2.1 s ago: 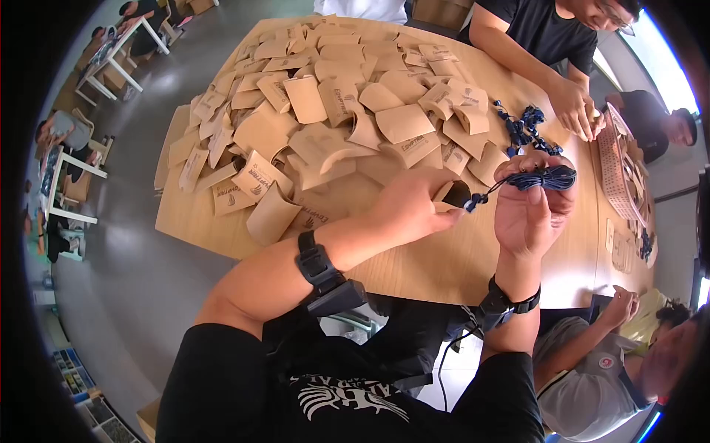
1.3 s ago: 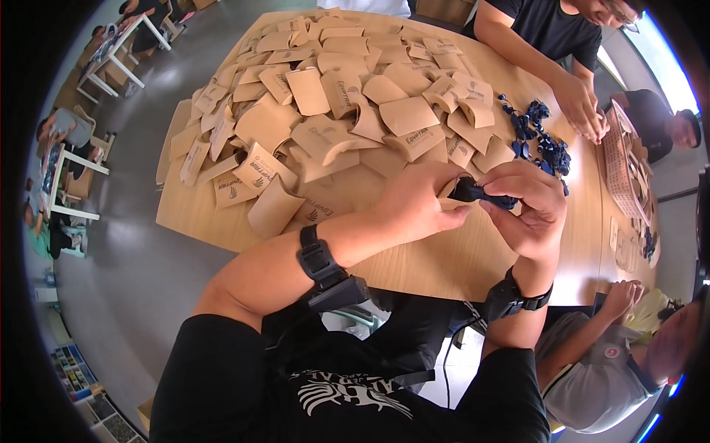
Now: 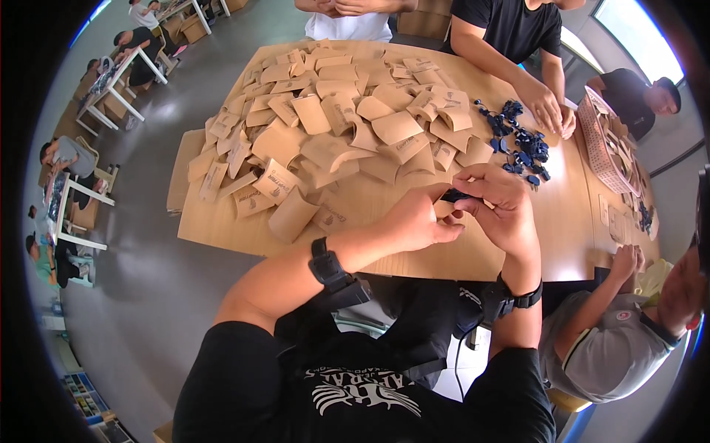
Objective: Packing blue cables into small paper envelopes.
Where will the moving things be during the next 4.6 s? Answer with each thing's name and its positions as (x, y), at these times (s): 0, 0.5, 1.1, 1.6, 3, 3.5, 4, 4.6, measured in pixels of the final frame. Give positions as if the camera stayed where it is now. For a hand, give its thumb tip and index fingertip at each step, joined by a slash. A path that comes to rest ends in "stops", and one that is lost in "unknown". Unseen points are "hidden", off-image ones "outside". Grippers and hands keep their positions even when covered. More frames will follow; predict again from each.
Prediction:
small brown paper envelope: (444, 206) (422, 228) (420, 227) (420, 231) (418, 242) (436, 242) (429, 242) (372, 313)
coiled blue cable: (453, 196) (426, 220) hidden hidden hidden hidden hidden hidden
left hand: (459, 230)/(460, 206) (434, 251)/(446, 215) (430, 241)/(431, 222) (431, 243)/(428, 238) (422, 236)/(430, 238) (416, 228)/(436, 229) (416, 234)/(437, 233) (374, 338)/(385, 318)
right hand: (460, 202)/(457, 187) (428, 239)/(431, 225) (414, 246)/(418, 238) (422, 243)/(422, 235) (422, 250)/(424, 245) (429, 243)/(434, 235) (412, 252)/(423, 224) (436, 330)/(440, 294)

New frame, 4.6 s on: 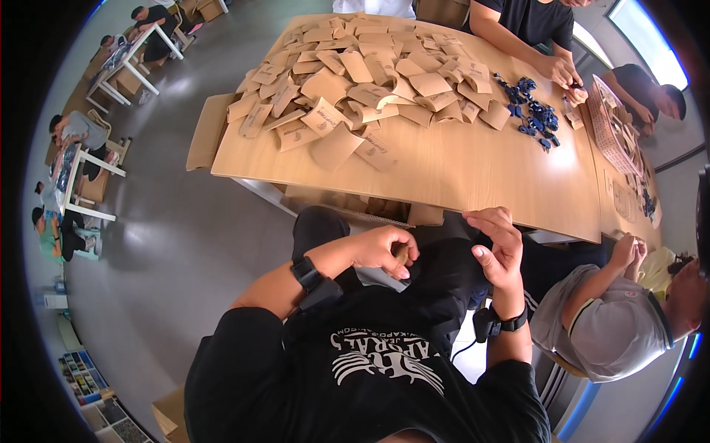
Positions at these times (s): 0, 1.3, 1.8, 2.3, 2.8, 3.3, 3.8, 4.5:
small brown paper envelope: (376, 153) (452, 204) (435, 189) (439, 192) (460, 208) (430, 202) (438, 210) (438, 220)
coiled blue cable: hidden hidden (533, 128) (534, 145) (497, 198) (480, 197) (475, 212) (528, 237)
left hand: (403, 279)/(412, 261) (445, 207)/(465, 185) (447, 202)/(448, 183) (456, 203)/(458, 184) (463, 204)/(476, 185) (457, 214)/(458, 192) (450, 223)/(459, 193) (451, 241)/(450, 211)
right hand: (470, 253)/(472, 222) (462, 221)/(459, 200) (521, 146)/(527, 129) (529, 150)/(533, 143) (482, 208)/(494, 184) (480, 209)/(481, 199) (466, 224)/(483, 202) (516, 246)/(572, 220)

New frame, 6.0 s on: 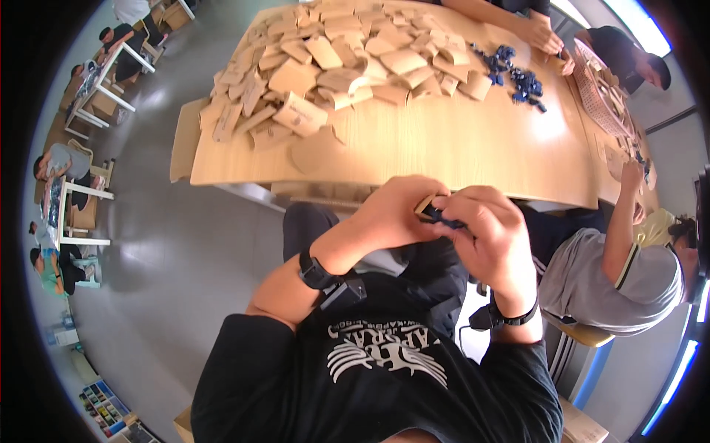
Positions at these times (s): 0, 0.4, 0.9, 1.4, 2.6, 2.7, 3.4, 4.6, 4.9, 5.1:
small brown paper envelope: (427, 208) (416, 193) (419, 175) (420, 178) (424, 167) (421, 166) (432, 174) hidden hidden hidden
coiled blue cable: (443, 216) (426, 186) (429, 168) (422, 174) hidden hidden hidden hidden hidden hidden
left hand: (442, 235)/(446, 202) (430, 215)/(433, 187) (438, 198)/(439, 174) (426, 198)/(435, 177) (429, 187)/(434, 176) (429, 186)/(434, 175) (422, 169)/(439, 170) (382, 208)/(381, 199) (376, 200)/(378, 195) (401, 244)/(407, 236)
right hand: (457, 229)/(452, 212) (439, 195)/(441, 185) (446, 174)/(446, 168) (429, 189)/(427, 174) (432, 177)/(433, 165) (435, 175)/(437, 161) (438, 174)/(442, 166) (475, 139)/(485, 121) (457, 111)/(477, 83) (460, 100)/(470, 86)

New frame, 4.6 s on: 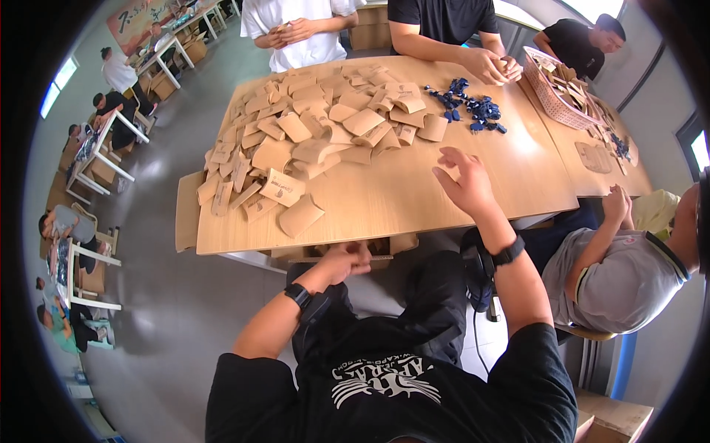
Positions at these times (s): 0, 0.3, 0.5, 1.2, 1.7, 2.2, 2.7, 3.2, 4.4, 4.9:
small brown paper envelope: (432, 127) (432, 127) (427, 127) (419, 162) (404, 154) (410, 161) (396, 153) (353, 178) (373, 258) (389, 263)
coiled blue cable: hidden hidden hidden hidden hidden (452, 97) (464, 66) (427, 140) (453, 235) (467, 270)
left hand: (368, 255)/(367, 247) (362, 248)/(364, 244) (388, 284)/(395, 276) (428, 171)/(423, 150) (433, 176)/(426, 161) (436, 186)/(429, 170) (426, 175)/(420, 151) (403, 178)/(392, 142) (421, 276)/(410, 229) (427, 278)/(411, 237)
right hand: (435, 174)/(441, 155) (419, 151)/(432, 119) (420, 140)/(428, 123) (415, 211)/(413, 181) (433, 127)/(436, 132) (448, 110)/(454, 107) (460, 69)/(458, 61) (452, 152)/(432, 115) (438, 247)/(449, 215) (449, 279)/(509, 241)

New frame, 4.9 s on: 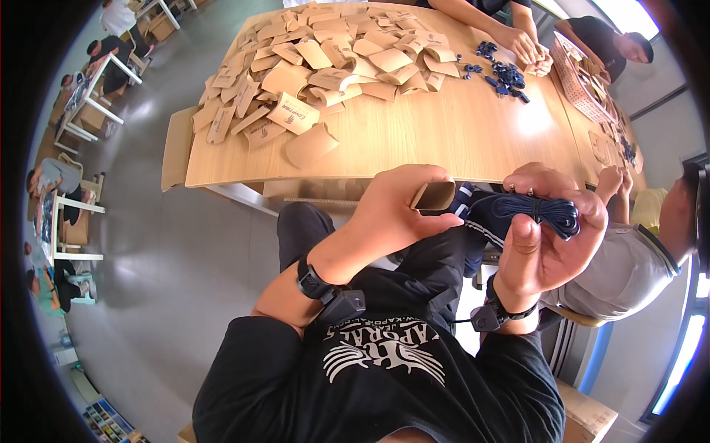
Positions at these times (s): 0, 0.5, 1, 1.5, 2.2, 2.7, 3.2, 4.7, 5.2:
small brown paper envelope: (434, 196) (435, 187) (437, 195) (429, 189) (417, 151) (415, 152) (417, 149) (423, 165) (386, 219)
coiled blue cable: (532, 210) (487, 225) (464, 207) (446, 192) (419, 147) hidden hidden hidden hidden
left hand: (454, 225)/(443, 178) (451, 206)/(442, 167) (456, 217)/(450, 177) (451, 214)/(451, 183) (423, 173)/(430, 155) (423, 168)/(428, 154) (422, 162)/(427, 155) (417, 170)/(434, 142) (391, 243)/(396, 217)
right hand: (515, 218)/(574, 189) (466, 226)/(522, 232) (458, 212)/(473, 196) (458, 202)/(452, 178) (420, 162)/(422, 145) (417, 162)/(421, 150) (423, 153)/(428, 142) (413, 178)/(422, 139) (406, 219)/(414, 173)

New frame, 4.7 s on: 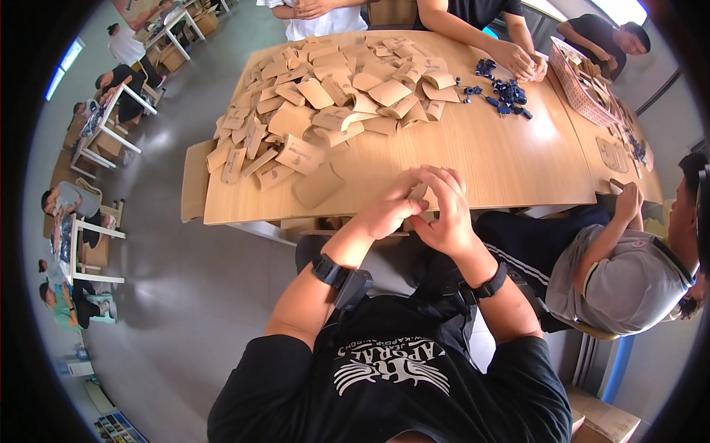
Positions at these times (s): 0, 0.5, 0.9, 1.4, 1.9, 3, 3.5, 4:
small brown paper envelope: (425, 197) (393, 251) hidden hidden hidden hidden hidden hidden
small brown paper envelope: (317, 185) (317, 185) (317, 185) (370, 196) (406, 182) (383, 176) (403, 180) (397, 203)
coiled blue cable: hidden hidden hidden hidden hidden (488, 71) (457, 158) (444, 201)
left hand: (420, 202)/(435, 173) (398, 274)/(402, 249) (365, 217)/(372, 209) (384, 252)/(391, 247) (423, 191)/(422, 162) (409, 184)/(403, 167) (436, 184)/(419, 150) (421, 215)/(416, 188)
right hand: (416, 210)/(420, 173) (408, 253)/(412, 210) (338, 221)/(331, 188) (385, 214)/(374, 200) (404, 228)/(404, 201) (477, 74)/(485, 72) (449, 169)/(452, 155) (440, 216)/(418, 178)

